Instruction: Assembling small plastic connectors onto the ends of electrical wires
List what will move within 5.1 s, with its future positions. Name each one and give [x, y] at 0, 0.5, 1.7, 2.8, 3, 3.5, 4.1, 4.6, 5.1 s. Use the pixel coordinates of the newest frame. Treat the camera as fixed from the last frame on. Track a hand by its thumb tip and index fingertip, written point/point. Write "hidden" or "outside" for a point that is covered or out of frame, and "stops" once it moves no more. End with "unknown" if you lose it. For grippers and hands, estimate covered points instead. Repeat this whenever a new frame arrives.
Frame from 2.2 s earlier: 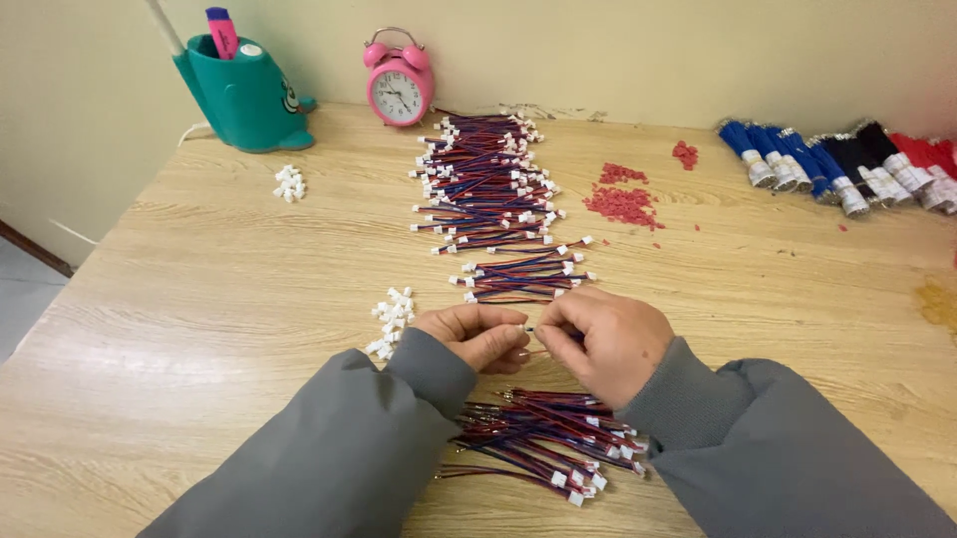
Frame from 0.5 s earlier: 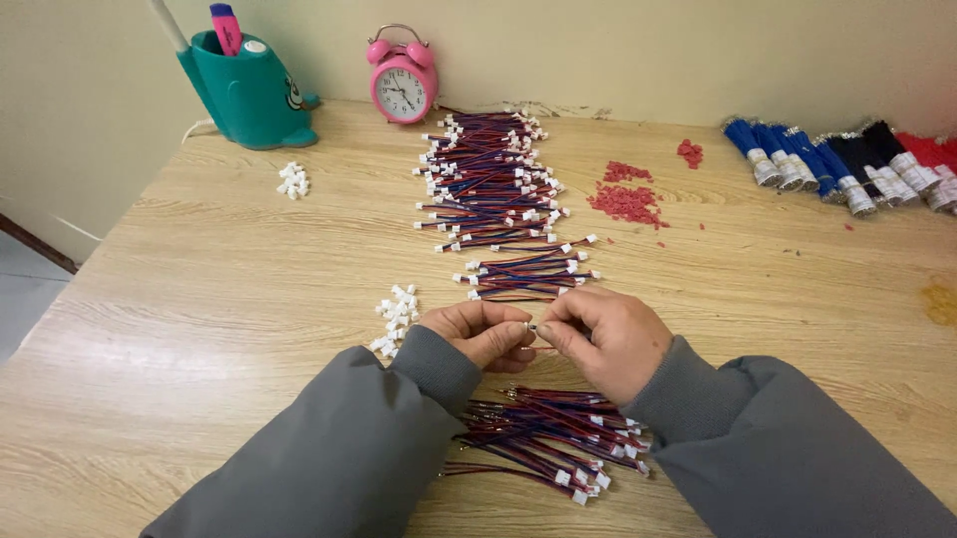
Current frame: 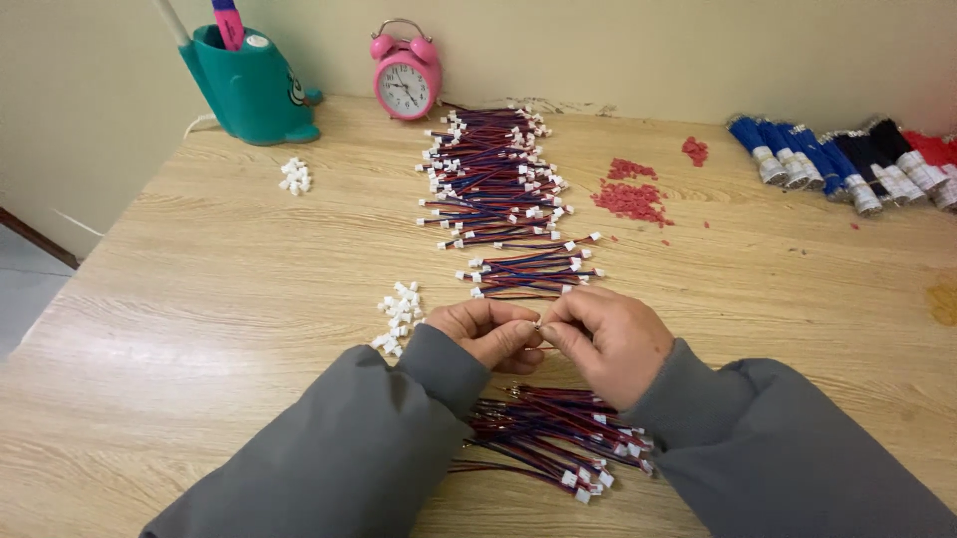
red and blue wire lead: [544, 330] [542, 328] [546, 340] [552, 347] [560, 355] [541, 332] stops
left hand: [529, 325]/[533, 321] [523, 322]/[530, 316] [527, 323]/[528, 316] [526, 326]/[533, 316] [527, 331]/[534, 320] [525, 320]/[526, 303] [523, 319]/[521, 301] [526, 316]/[529, 301] [522, 319]/[527, 307]

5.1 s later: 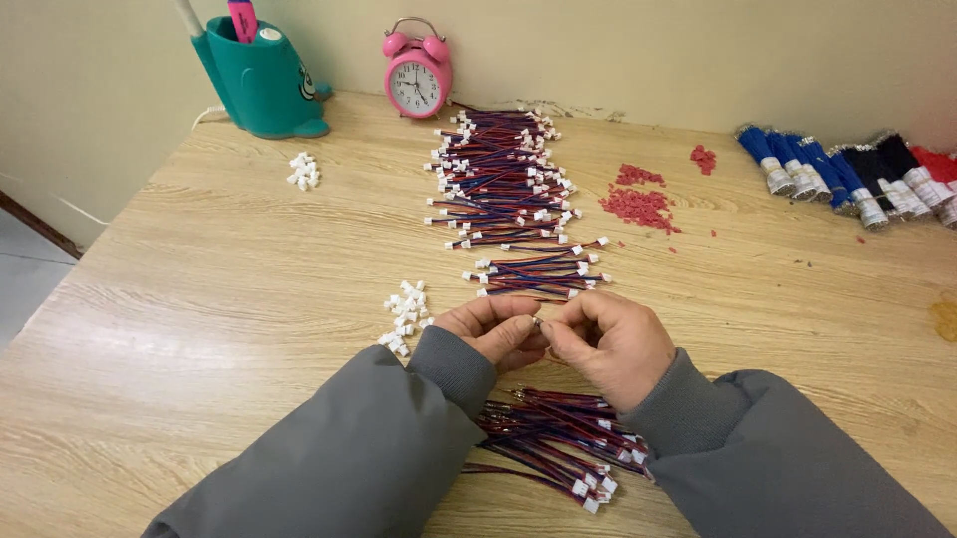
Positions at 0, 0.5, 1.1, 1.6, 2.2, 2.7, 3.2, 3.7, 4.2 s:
left hand: [529, 321]/[534, 309] [525, 317]/[529, 306] [531, 318]/[537, 308] [516, 310]/[520, 301] [514, 308]/[521, 301] [518, 311]/[527, 304] [523, 313]/[531, 306] stops
right hand: [549, 329]/[552, 327] [551, 324]/[547, 328] [556, 337]/[557, 339] [534, 332]/[532, 315] [540, 332]/[539, 325] [555, 318]/[553, 317] [551, 319]/[554, 317] [549, 322]/[554, 324] [546, 322]/[547, 325]

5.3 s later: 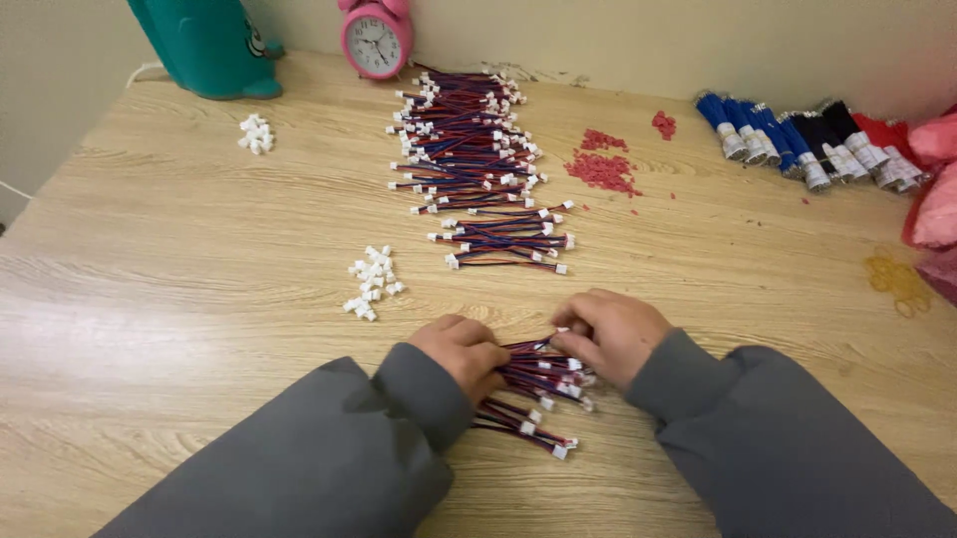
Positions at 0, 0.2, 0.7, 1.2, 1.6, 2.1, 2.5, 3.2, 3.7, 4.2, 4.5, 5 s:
red and blue wire lead: [526, 345] [503, 343] [513, 298] [515, 293] [469, 259] [492, 281] [510, 248] [479, 274] [482, 266] [481, 263] [474, 277] [477, 282]
left hand: [506, 377]/[507, 358] [467, 361]/[455, 355] [523, 313]/[512, 258] [515, 298]/[523, 289] [455, 263]/[459, 263] [486, 279]/[484, 282] [441, 266]/[449, 269] [463, 267]/[466, 262] [462, 267]/[465, 266] [458, 265]/[461, 265] [458, 269]/[465, 268] [354, 280]/[355, 262]
right hand: [555, 341]/[559, 327] [537, 341]/[547, 330] [541, 290]/[545, 277] [539, 286]/[533, 267] [499, 262]/[500, 253] [519, 281]/[505, 272] [574, 232]/[573, 240] [486, 277]/[487, 283] [492, 266]/[492, 275] [488, 261]/[489, 243] [478, 272]/[474, 270] [482, 279]/[481, 280]

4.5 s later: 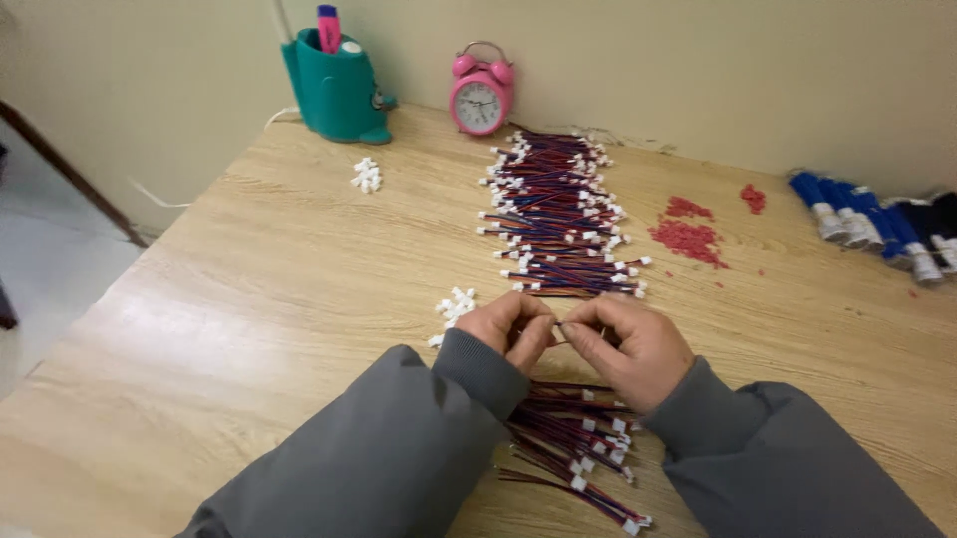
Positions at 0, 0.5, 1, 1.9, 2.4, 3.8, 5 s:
red and blue wire lead: [562, 330] [563, 335] [560, 340] stops
left hand: [547, 321]/[553, 321] [441, 315]/[444, 299] [486, 325]/[478, 322] [524, 324]/[539, 324] [526, 328]/[541, 328] [529, 333]/[540, 330] [543, 339]/[537, 341]
right hand: [568, 326]/[563, 324] [568, 333]/[566, 334] [563, 337]/[563, 337] [561, 348]/[562, 350] [561, 346]/[563, 350] [564, 343]/[570, 352] [564, 345]/[560, 348]

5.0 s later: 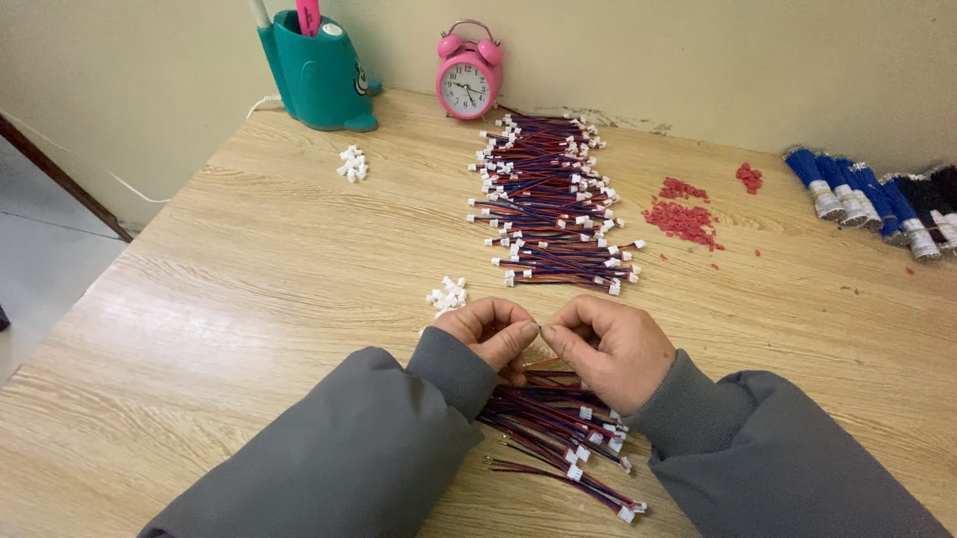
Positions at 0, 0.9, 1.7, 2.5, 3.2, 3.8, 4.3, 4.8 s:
left hand: [534, 328]/[528, 330] [536, 320]/[534, 326] [535, 324]/[532, 325] [537, 326]/[535, 325] [540, 327]/[539, 322] [521, 307]/[529, 307] [517, 306]/[525, 305] [527, 320]/[527, 308]

